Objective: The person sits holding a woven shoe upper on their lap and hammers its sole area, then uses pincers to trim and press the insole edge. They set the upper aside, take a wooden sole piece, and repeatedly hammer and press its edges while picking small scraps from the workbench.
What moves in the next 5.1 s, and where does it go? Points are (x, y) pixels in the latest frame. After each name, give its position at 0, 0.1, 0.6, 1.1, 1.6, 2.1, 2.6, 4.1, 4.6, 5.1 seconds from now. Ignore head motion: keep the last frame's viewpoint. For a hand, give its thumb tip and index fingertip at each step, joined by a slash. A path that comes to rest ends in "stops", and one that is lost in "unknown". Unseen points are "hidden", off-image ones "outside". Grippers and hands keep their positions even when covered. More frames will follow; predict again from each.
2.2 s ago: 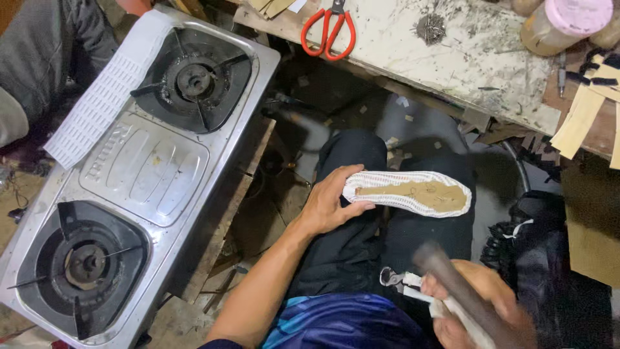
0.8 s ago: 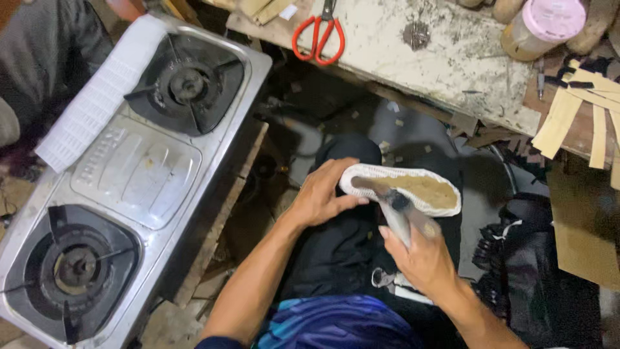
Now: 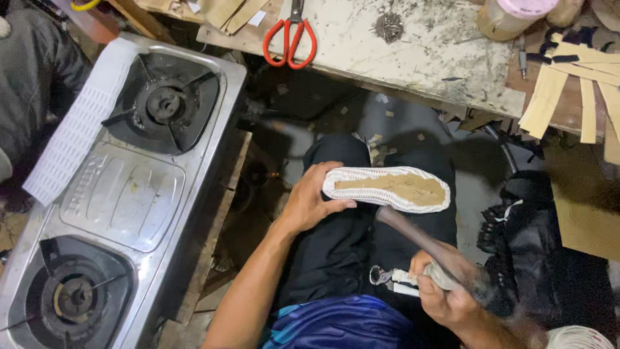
white woven shoe on wooden last: (387, 188) (391, 191) (426, 184) (447, 189) (472, 189) (490, 185) (495, 182) (496, 234) (484, 207) (485, 200)
hammer with white wrapped handle: (446, 274) (412, 234) (509, 269) (453, 225) (480, 220) (534, 233) outside (527, 94) stops
pincers with white wrapped handles: (398, 280) (398, 280) (398, 280) (398, 280) (398, 280) (398, 280) (398, 280) (390, 278) (417, 255) (436, 253)
left hand: (352, 206)/(340, 166) (354, 209)/(345, 168) (393, 180)/(407, 154) (416, 186)/(428, 160) (438, 194)/(454, 161) (455, 189)/(474, 154) (460, 195)/(485, 151) (440, 249)/(479, 223) (436, 230)/(483, 190) (444, 217)/(482, 199)
right hand: (405, 270)/(407, 254) (401, 254)/(402, 239) (471, 239)/(462, 226) (487, 240)/(500, 231) (543, 245)/(539, 242) outside/(608, 243) outside (477, 299)/(478, 270) (482, 301)/(468, 272) (520, 265)/(488, 244)

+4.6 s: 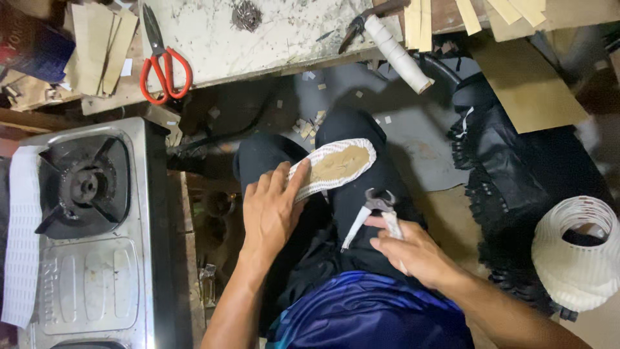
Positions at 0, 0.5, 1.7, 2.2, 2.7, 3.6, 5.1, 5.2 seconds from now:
white woven shoe on wooden last: (321, 172) (317, 173) (301, 170) (296, 166) (280, 166) (314, 211) (378, 164) (379, 166)
pincers with white wrapped handles: (376, 218) (380, 213) (403, 191) (371, 94) (315, 59) (416, 269) stops
left hand: (298, 207)/(305, 160) (291, 196)/(306, 169) (255, 194)/(261, 156) (245, 199)/(215, 164) (218, 202)/(188, 166) (257, 234)/(246, 192) (388, 159)/(370, 138) (386, 166)/(368, 139)
right hand: (375, 245)/(367, 224) (375, 204)/(356, 196) (356, 191)/(350, 163) (327, 108)/(327, 103) (248, 74)/(262, 76) (343, 136)/(340, 121) outside outside

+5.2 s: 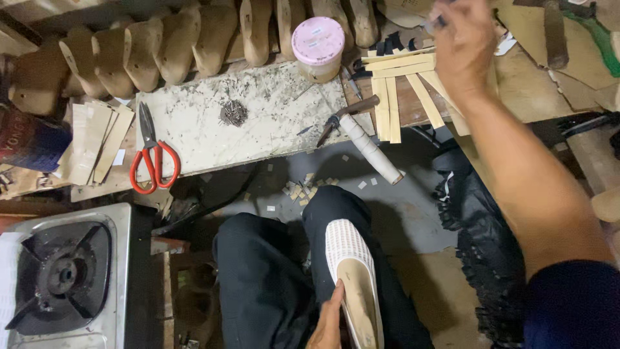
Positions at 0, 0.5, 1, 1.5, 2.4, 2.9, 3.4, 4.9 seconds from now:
white woven shoe on wooden last: (355, 286) (349, 310) (349, 310) (349, 310) (349, 310) (349, 310) (346, 313) (302, 345)
white strap with buckle and black tip: hidden (312, 315) (328, 330) outside (307, 341) (328, 331) (333, 334) outside
left hand: (355, 317)/(338, 280) outside/(303, 297) (283, 337)/(303, 326) outside (259, 338)/(282, 326) (297, 338)/(300, 346) (308, 336)/(309, 348) outside/(309, 348)
right hand: (444, 26)/(438, 15) (390, 263)/(371, 264) (394, 326)/(386, 319) outside/(405, 330) (363, 337)/(354, 328) (369, 342)/(367, 342) (366, 348)/(365, 345) outside

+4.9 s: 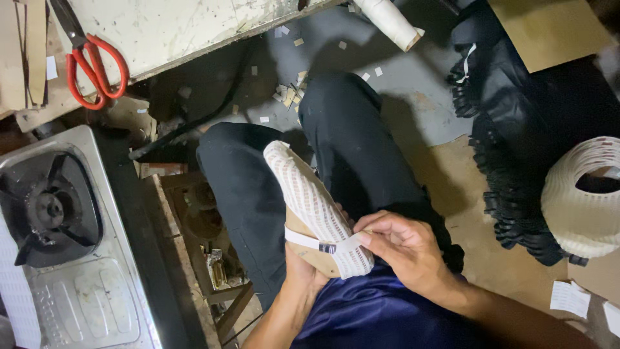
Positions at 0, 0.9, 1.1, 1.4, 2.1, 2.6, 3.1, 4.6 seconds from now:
white woven shoe on wooden last: (318, 213) (319, 232) (344, 178) (370, 185) (391, 196) (287, 168) (265, 172) (274, 190)
white strap with buckle and black tip: (312, 242) (306, 268) (342, 214) (362, 217) (364, 238) hidden hidden (242, 231)
left hand: (300, 213)/(325, 204) (321, 223)/(334, 225) (313, 202)/(316, 203) (346, 218)/(341, 218) (347, 237)/(331, 198) (259, 217)/(222, 171) (221, 231)/(179, 187) (207, 224)/(217, 200)
right hand: (365, 240)/(361, 237) (372, 262)/(344, 214) (378, 219)/(377, 172) (373, 205)/(370, 163) (385, 230)/(367, 172) (293, 220)/(287, 205) (199, 236)/(187, 230) (247, 205)/(236, 173)

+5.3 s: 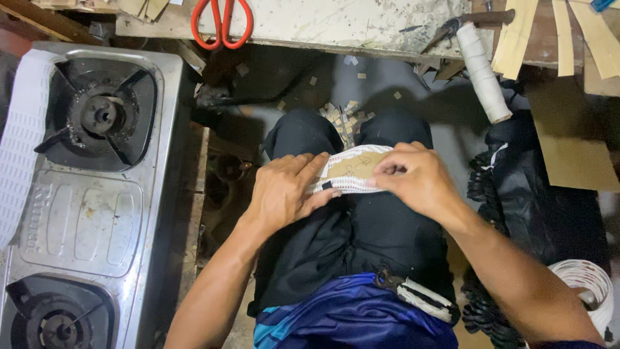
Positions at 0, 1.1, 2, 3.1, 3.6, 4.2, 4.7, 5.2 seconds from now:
white woven shoe on wooden last: (349, 173) (357, 158) (356, 163) (365, 155) (357, 138) (357, 138) (358, 159) (362, 156)
hammer with white wrapped handle: (480, 63) (383, 196) (390, 210) (417, 206) (417, 189) (415, 181) (449, 194) (453, 153)
white strap with buckle and black tip: (328, 190) hidden hidden (340, 150) (339, 134) (339, 134) (343, 152) (338, 146)
tan cardboard strip: hidden hidden hidden hidden outside outside (352, 208) (366, 182)
left hand: (336, 195)/(325, 155) (330, 158)/(322, 126) (327, 179)/(319, 145) (315, 168)/(309, 132) outside outside (298, 214)/(291, 204) (298, 164)/(307, 146)
right hand: (374, 182)/(381, 168) (364, 196)/(365, 183) (362, 222)/(361, 202) (391, 216)/(403, 197) (387, 183)/(398, 167) (389, 167)/(399, 156) (410, 212)/(425, 182) (426, 179)/(442, 156)

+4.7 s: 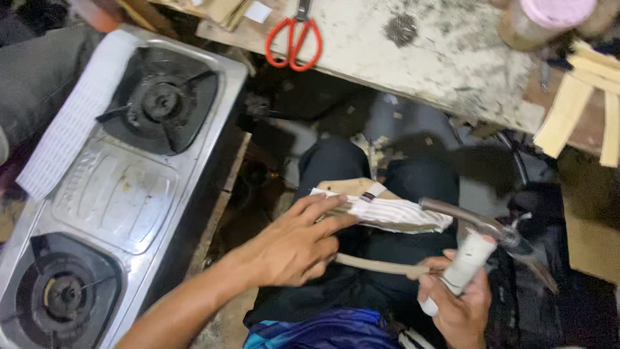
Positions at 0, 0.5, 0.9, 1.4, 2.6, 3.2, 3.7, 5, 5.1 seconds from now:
white woven shoe on wooden last: (381, 207) (384, 204) (386, 202) (384, 202) (379, 204) (383, 205) (385, 208) (385, 277) (387, 281)
hammer with white wrapped handle: (465, 264) (485, 244) (489, 231) (484, 229) outside (450, 291) (392, 266) (556, 152) (548, 155)
white strap with buckle and black tip: (368, 197) (364, 189) (369, 184) (368, 185) (359, 189) (365, 190) hidden hidden hidden
tan cardboard strip: (378, 266) (395, 244) (404, 228) (406, 222) (412, 227) (417, 231) (406, 242) hidden hidden
left hand: (329, 262)/(325, 251) (336, 213)/(346, 196) (352, 211)/(356, 189) (361, 208)/(354, 189) (364, 211)/(358, 196) (366, 215)/(359, 198) (333, 216)/(352, 203) outside/(370, 332) outside/(378, 320)
right hand: (428, 279)/(449, 253) (451, 253)/(470, 234) (457, 239)/(475, 223) (453, 232)/(471, 219) outside (418, 290)/(423, 276) (374, 281)/(386, 271) (534, 180)/(562, 145) (532, 181)/(557, 146)

